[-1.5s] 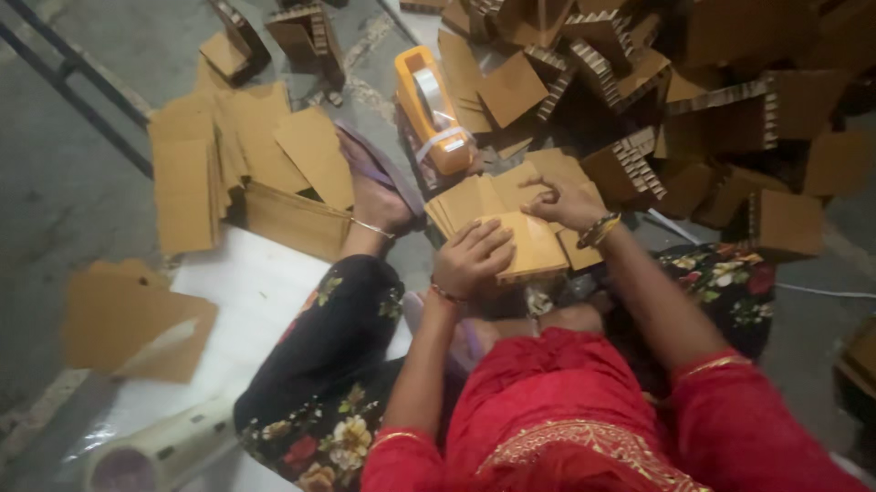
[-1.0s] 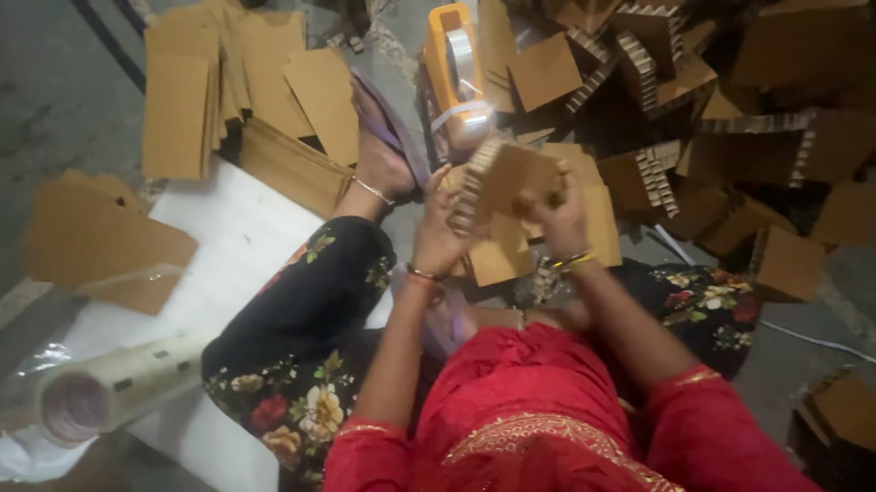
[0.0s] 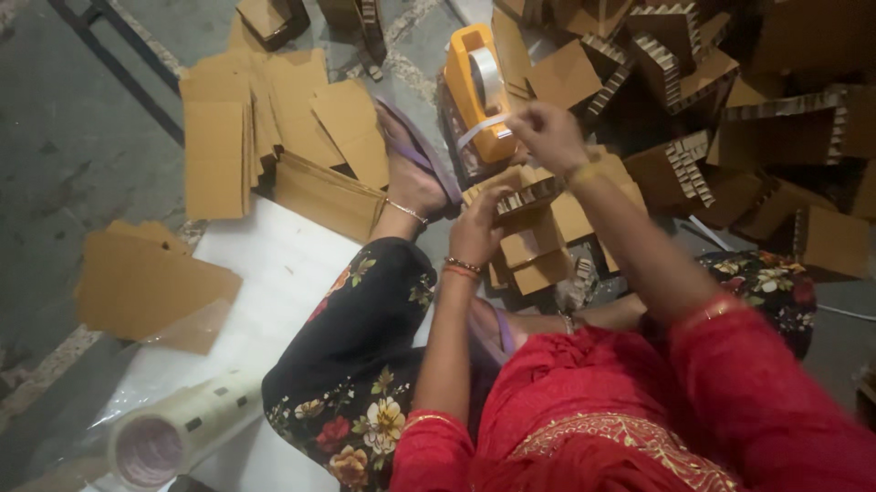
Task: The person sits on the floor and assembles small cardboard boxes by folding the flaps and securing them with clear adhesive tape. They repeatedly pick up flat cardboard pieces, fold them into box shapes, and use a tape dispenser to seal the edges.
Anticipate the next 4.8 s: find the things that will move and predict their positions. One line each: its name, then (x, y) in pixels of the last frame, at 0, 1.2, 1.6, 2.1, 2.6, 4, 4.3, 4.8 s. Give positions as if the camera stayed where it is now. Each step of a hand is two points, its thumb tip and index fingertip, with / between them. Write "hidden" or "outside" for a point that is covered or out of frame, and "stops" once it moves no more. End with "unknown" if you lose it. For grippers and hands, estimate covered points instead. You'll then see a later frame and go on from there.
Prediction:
L-shaped honeycomb cardboard piece: (528, 219) (541, 232) (529, 241) (520, 235) (526, 238) (598, 263) (618, 273) hidden
left hand: (497, 223)/(507, 190) (513, 231)/(531, 215) (516, 230)/(524, 198) (507, 213)/(507, 201) (502, 201)/(503, 195) (571, 266)/(570, 244) (531, 240)/(525, 234) (518, 240)/(515, 236)
right hand: (512, 122)/(518, 130) (536, 198)/(531, 193) (540, 243)/(534, 204) (512, 141)/(515, 131) (530, 218)/(529, 224) (624, 257)/(615, 241) (617, 225)/(636, 223) (659, 105)/(670, 87)

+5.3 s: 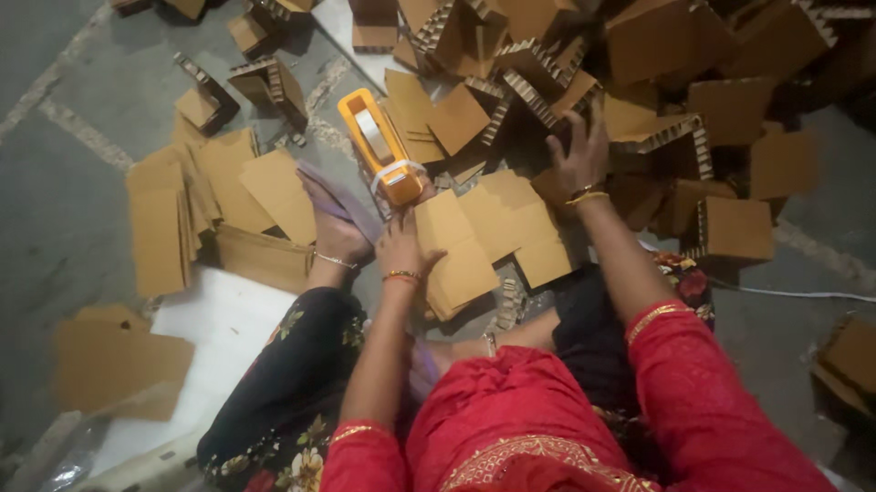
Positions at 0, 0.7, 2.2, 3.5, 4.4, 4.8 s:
L-shaped honeycomb cardboard piece: (553, 104) (494, 233) (437, 275) (426, 272) (425, 250) (415, 255)
left hand: (445, 253)/(408, 205) (439, 254)/(414, 212) (421, 283)/(418, 264) (417, 277)/(418, 251) (412, 256)/(412, 232) (408, 254)/(415, 227)
right hand: (547, 136)/(567, 109) (521, 222)/(519, 188) (483, 251)/(493, 206) (479, 209)/(460, 206) (458, 240)/(470, 207) (430, 208)/(437, 208)

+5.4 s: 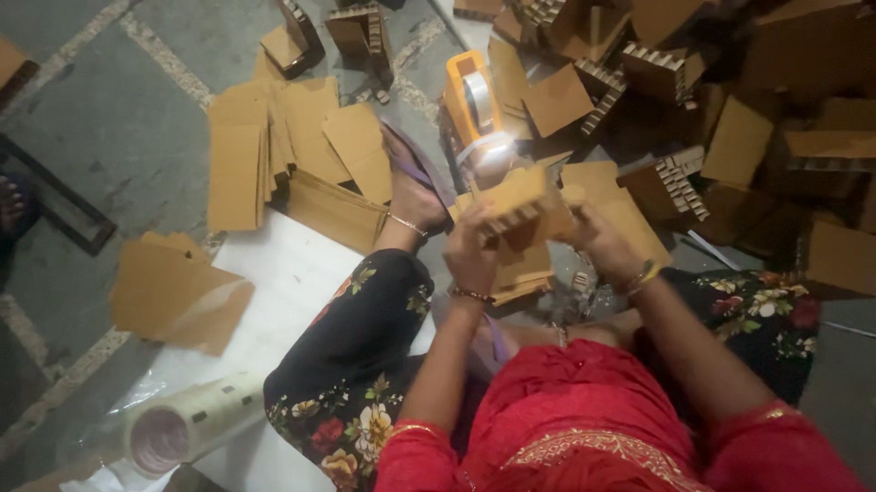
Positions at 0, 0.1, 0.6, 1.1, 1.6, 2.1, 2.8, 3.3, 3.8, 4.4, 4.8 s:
L-shaped honeycomb cardboard piece: (520, 212) (524, 211) (515, 236) (515, 232) (525, 232) (521, 235) (519, 240) (513, 226) (522, 222) (518, 223) (526, 225)
left hand: (496, 228)/(488, 211) (494, 226)/(474, 212) (507, 235)/(501, 211) (502, 234)/(506, 205) (501, 234)/(512, 205) (498, 236)/(509, 209) (491, 237)/(506, 218) (497, 236)/(499, 208) (507, 231)/(497, 201) (506, 231)/(501, 202) (513, 228)/(508, 205)
right hand: (560, 234)/(556, 208) (542, 235)/(560, 198) (522, 226)/(515, 201) (505, 166)/(516, 170) (544, 227)/(555, 203) (505, 177)/(516, 177) (530, 243)/(527, 205) (514, 181)/(509, 169) (527, 230)/(540, 238) (504, 182)/(500, 187) (517, 201)/(528, 206)

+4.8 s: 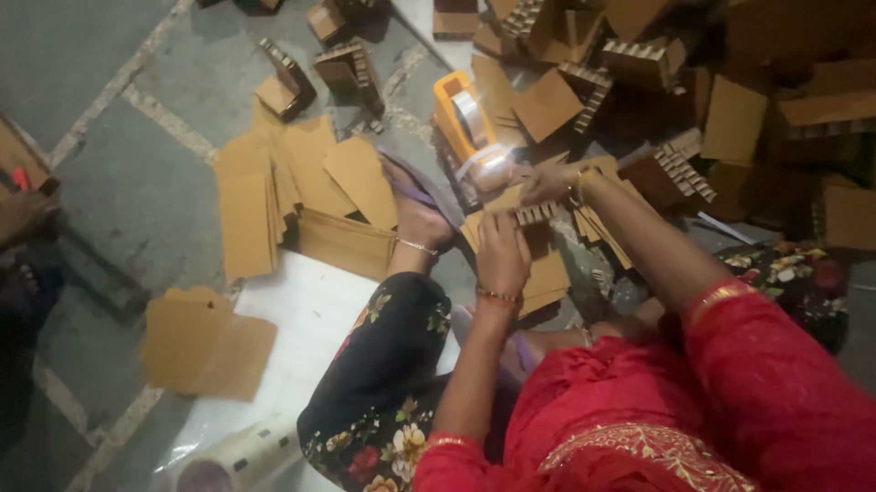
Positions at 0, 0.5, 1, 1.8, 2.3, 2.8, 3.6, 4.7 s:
L-shaped honeycomb cardboard piece: (531, 225) (616, 295) hidden hidden hidden hidden hidden hidden
L-shaped honeycomb cardboard piece: (680, 154) (680, 154) (680, 154) (594, 227) (568, 258) (557, 259) (563, 257) (556, 250)
left hand: (519, 230)/(511, 208) (566, 284)/(575, 267) (514, 260)/(511, 257) (519, 217)/(517, 179) (526, 221)/(512, 185) (545, 258)/(534, 234) (533, 255)/(531, 233) (533, 254)/(533, 231)
right hand: (522, 204)/(534, 208) (633, 285)/(626, 263) (687, 87)/(691, 67) (589, 276)/(595, 269) (564, 241)/(556, 221) (556, 246)/(547, 220) (619, 252)/(626, 211) (557, 265)/(565, 242)

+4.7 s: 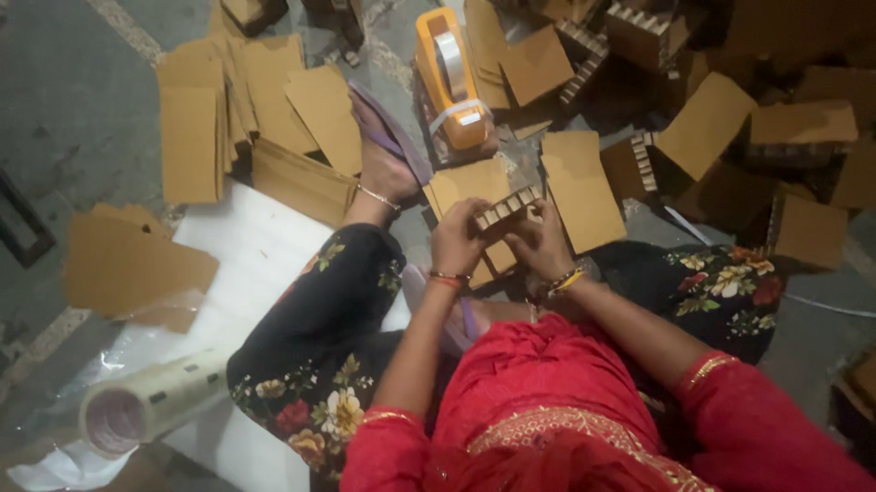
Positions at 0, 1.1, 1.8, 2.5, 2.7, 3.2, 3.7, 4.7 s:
L-shaped honeycomb cardboard piece: (508, 225) (495, 212) (504, 213) (518, 231) (491, 203) (486, 219) (490, 205) (493, 210)
left hand: (484, 226)/(487, 202) (469, 212)/(475, 187) (472, 212)/(479, 184) (490, 235)/(496, 230) (469, 214)/(452, 195) (482, 213)/(471, 180) (471, 214)/(473, 184) (474, 213)/(478, 184)
right hand: (508, 241)/(520, 219) (512, 174)/(508, 186) (490, 147)/(495, 144) (534, 192)/(529, 197) (509, 228)/(511, 204) (486, 216)/(471, 194) (464, 105)/(472, 110) (485, 162)/(493, 160)

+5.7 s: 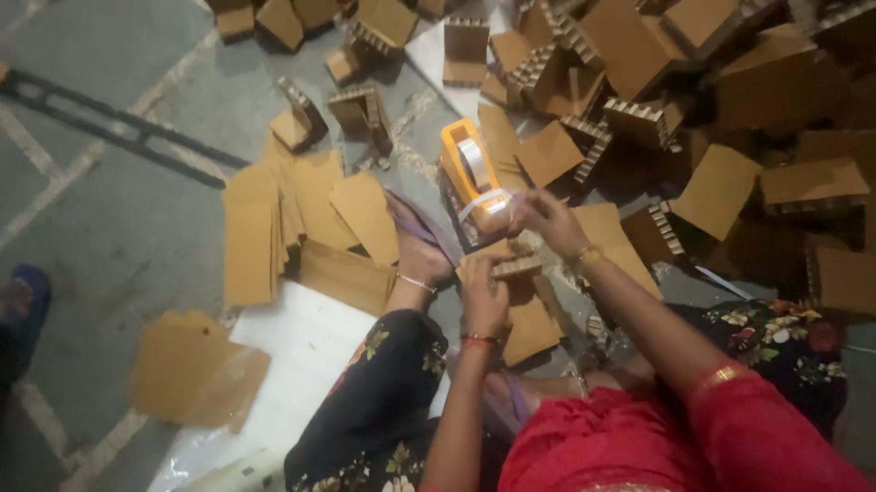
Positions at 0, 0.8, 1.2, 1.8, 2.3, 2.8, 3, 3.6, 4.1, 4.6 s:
L-shaped honeycomb cardboard piece: (517, 277) (532, 271) (529, 277) (580, 300) (632, 355) hidden hidden hidden hidden hidden
L-shaped honeycomb cardboard piece: (639, 123) (639, 123) (639, 123) (639, 123) (639, 123) (634, 132) (639, 149) (538, 316) (529, 336) (528, 320)
left hand: (499, 285)/(501, 260) (517, 283)/(514, 259) (519, 281)/(516, 258) (572, 314)/(578, 293) (538, 296)/(534, 291) (511, 307)/(498, 291) (503, 294)/(481, 271) (501, 286)/(484, 256) (503, 287)/(494, 273) (509, 314)/(506, 284)
right hand: (525, 211)/(518, 205) (545, 279)/(556, 256) (505, 234)/(513, 234) (583, 275)/(573, 271) (630, 327)/(618, 305) (636, 123)/(657, 94) (638, 157)/(663, 147) (553, 313)/(543, 284) (545, 326)/(521, 303) (559, 290)/(560, 256)

